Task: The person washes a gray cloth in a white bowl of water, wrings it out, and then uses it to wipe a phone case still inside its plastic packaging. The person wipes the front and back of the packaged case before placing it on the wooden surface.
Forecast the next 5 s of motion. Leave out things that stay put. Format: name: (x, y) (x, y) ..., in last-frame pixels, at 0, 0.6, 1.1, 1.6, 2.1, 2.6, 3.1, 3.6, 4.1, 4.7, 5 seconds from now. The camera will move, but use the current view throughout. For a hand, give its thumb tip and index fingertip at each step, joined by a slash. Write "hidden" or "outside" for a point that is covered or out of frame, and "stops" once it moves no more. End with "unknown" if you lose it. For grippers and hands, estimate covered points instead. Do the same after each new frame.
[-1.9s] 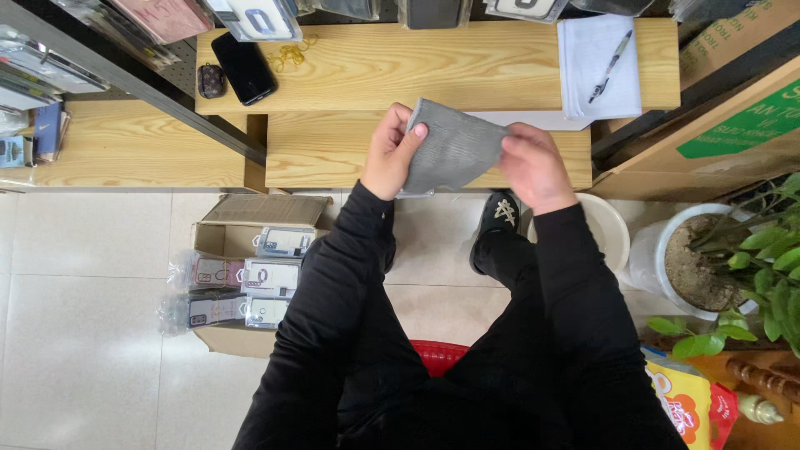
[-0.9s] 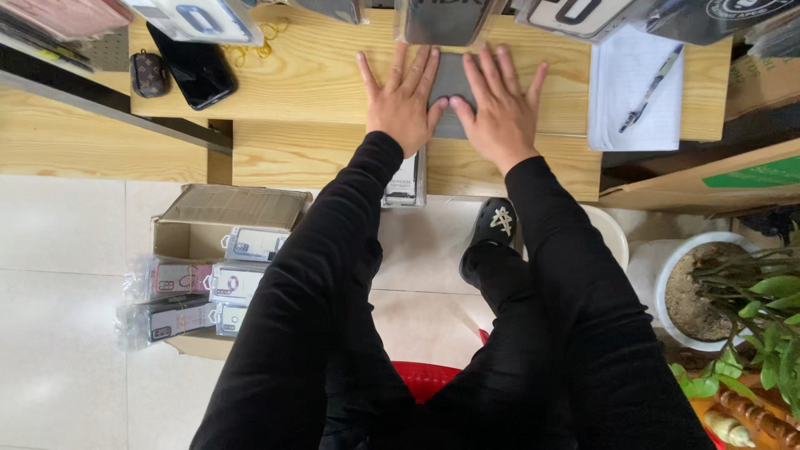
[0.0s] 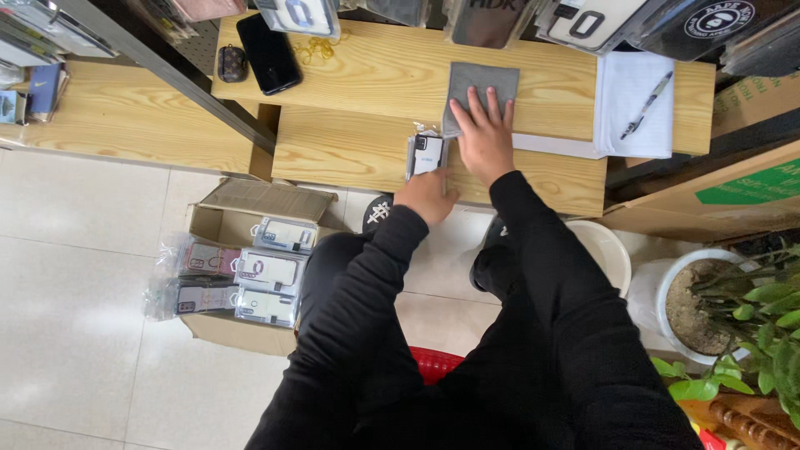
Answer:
gray cloth: (481, 95) (506, 172) (580, 147) (592, 143) (602, 150) (556, 158) (575, 154) (565, 152) (541, 160) (503, 192) (528, 178)
black-edged phone case in clear plastic bag: (428, 155) (428, 155) (428, 155) (434, 157) (523, 184) (515, 141) (524, 145) (522, 152) (488, 140) (471, 123) (481, 125)
left hand: (460, 196)/(454, 176) (479, 173)/(470, 146) (456, 168)/(456, 164) (445, 198)/(417, 168) (520, 231)/(485, 196) (485, 185)/(462, 126) (464, 160)/(465, 154) (495, 201)/(501, 181) (464, 181)/(469, 140) (454, 172)/(457, 132) (465, 172)/(466, 135)
right hand: (459, 133)/(447, 100) (558, 172)/(531, 148) (637, 150)/(599, 123) (652, 132)/(615, 118) (643, 136)/(621, 141) (569, 141)/(554, 142) (528, 158)/(548, 145) (518, 159)/(542, 143) (543, 154)/(543, 148) (521, 164)/(514, 164) (505, 174)/(519, 161)

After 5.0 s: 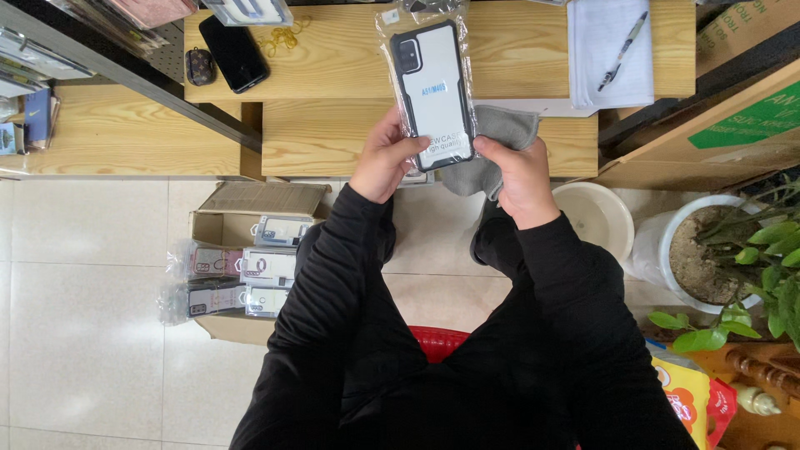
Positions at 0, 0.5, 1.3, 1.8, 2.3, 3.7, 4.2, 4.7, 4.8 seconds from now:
gray cloth: (495, 144) (499, 126) (482, 107) (508, 116) (422, 170) (456, 144) (522, 112) (456, 135) (458, 138)
black-edged phone case in clear plastic bag: (432, 95) (423, 98) (460, 169) (460, 151) (417, 107) (459, 123) (471, 178) (442, 206) (443, 208)
left hand: (432, 146)/(428, 109) (431, 143)/(423, 99) (469, 188)/(485, 141) (444, 177)/(461, 135) (390, 124)/(413, 101) (442, 138)/(467, 121) (475, 176)/(472, 138) (464, 172)/(478, 146) (463, 171)/(475, 142)
right hand: (471, 143)/(485, 128) (513, 118)/(505, 116) (469, 155)/(466, 107) (530, 117)/(507, 110) (396, 221)/(394, 172) (453, 182)/(446, 123) (557, 114)/(536, 101) (442, 182)/(432, 136) (451, 171)/(438, 131)

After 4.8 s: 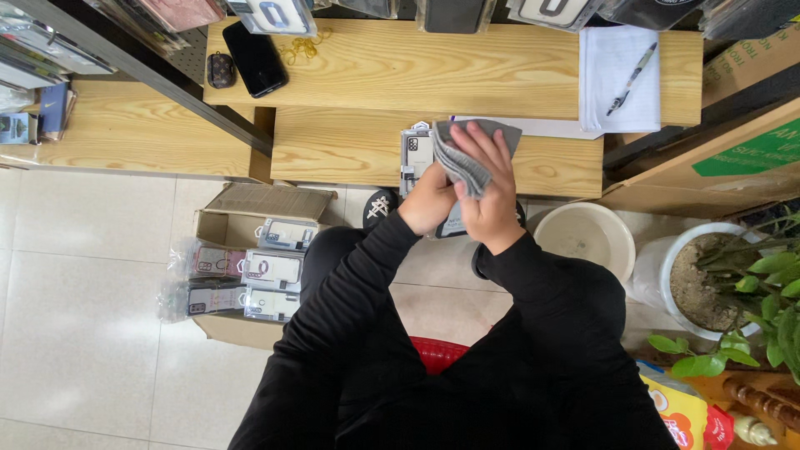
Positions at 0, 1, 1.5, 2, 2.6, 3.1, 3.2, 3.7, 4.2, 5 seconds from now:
gray cloth: (472, 153) (490, 137) (470, 165) (499, 139) (430, 182) (469, 145) (476, 139) (508, 133) (440, 168) (493, 167)
black-edged phone case in clear plastic bag: (451, 220) (458, 191) (411, 132) (460, 187) (420, 127) (456, 209) (464, 208) (444, 155) (442, 140) (393, 117)
left hand: (473, 185)/(486, 157) (462, 180)/(476, 142) (403, 119)/(397, 91) (468, 178)/(467, 149) (392, 116)/(404, 85) (435, 135)/(485, 141) (457, 158)/(487, 142) (429, 132)/(435, 102) (421, 126)/(453, 124) (378, 116)/(380, 100)
right hand: (464, 184)/(453, 144) (495, 151)/(484, 131) (465, 196)/(460, 160) (499, 159)/(499, 123) (408, 220)/(402, 187) (455, 176)/(453, 134) (477, 159)/(473, 121) (504, 162)/(504, 124) (424, 202)/(425, 164) (519, 155)/(516, 181)

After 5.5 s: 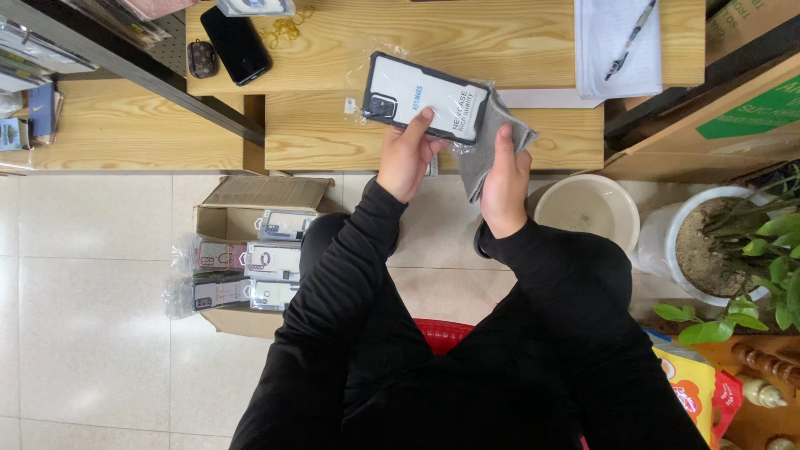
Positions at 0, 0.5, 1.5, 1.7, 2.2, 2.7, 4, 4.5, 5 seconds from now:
gray cloth: (492, 144) (508, 119) (519, 114) (530, 104) (518, 120) (448, 131) (467, 128) (510, 117) (456, 146)
black-edged phone case in clear plastic bag: (424, 99) (430, 110) (430, 109) (444, 117) (460, 85) (442, 89) (464, 131) (425, 116) (422, 117)
left hand: (430, 113)/(436, 103) (448, 130)/(442, 107) (445, 126)/(446, 106) (458, 135)/(458, 118) (422, 113)/(430, 111) (398, 119)/(447, 110) (426, 132)/(467, 138) (400, 119)/(424, 97) (391, 114)/(424, 100)
right hand: (504, 128)/(487, 128) (519, 115)/(504, 105) (517, 96)/(514, 85) (525, 90)/(525, 80) (488, 131)/(497, 133) (418, 185)/(417, 132) (445, 165)/(446, 111) (521, 120)/(508, 113) (452, 176)/(449, 133)

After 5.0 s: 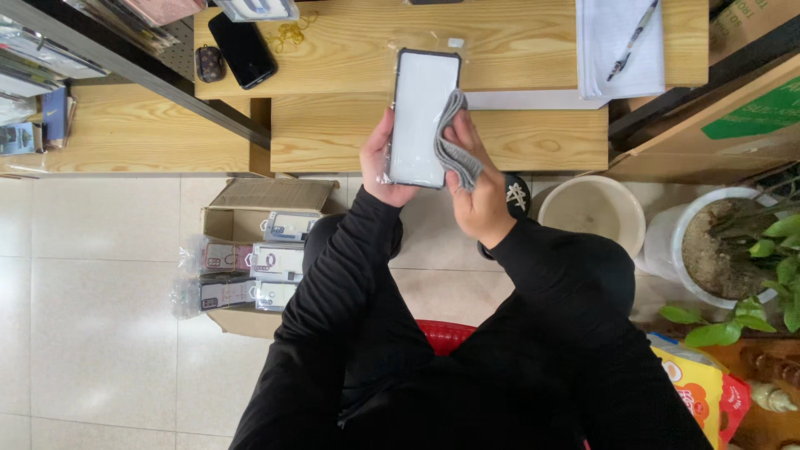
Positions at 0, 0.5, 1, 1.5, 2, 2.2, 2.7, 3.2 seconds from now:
gray cloth: (456, 145) (513, 113) (444, 144) (495, 118) (474, 127) (458, 147) (514, 112) (467, 116)
black-edged phone case in clear plastic bag: (424, 117) (444, 129) (447, 100) (477, 181) (445, 175) (445, 171) (447, 162) (449, 185)
left hand: (393, 115)/(426, 101) (425, 126)/(431, 95) (403, 135)/(435, 82) (480, 179)/(476, 121) (459, 155)/(472, 134) (457, 168)/(472, 151) (447, 154)/(461, 107) (459, 168)/(465, 121)
right hand: (453, 175)/(450, 133) (523, 131)/(505, 125) (439, 182)/(434, 142) (511, 130)/(494, 93) (471, 153)/(459, 117) (433, 192)/(425, 149) (533, 117)/(517, 106) (465, 154)/(456, 116)

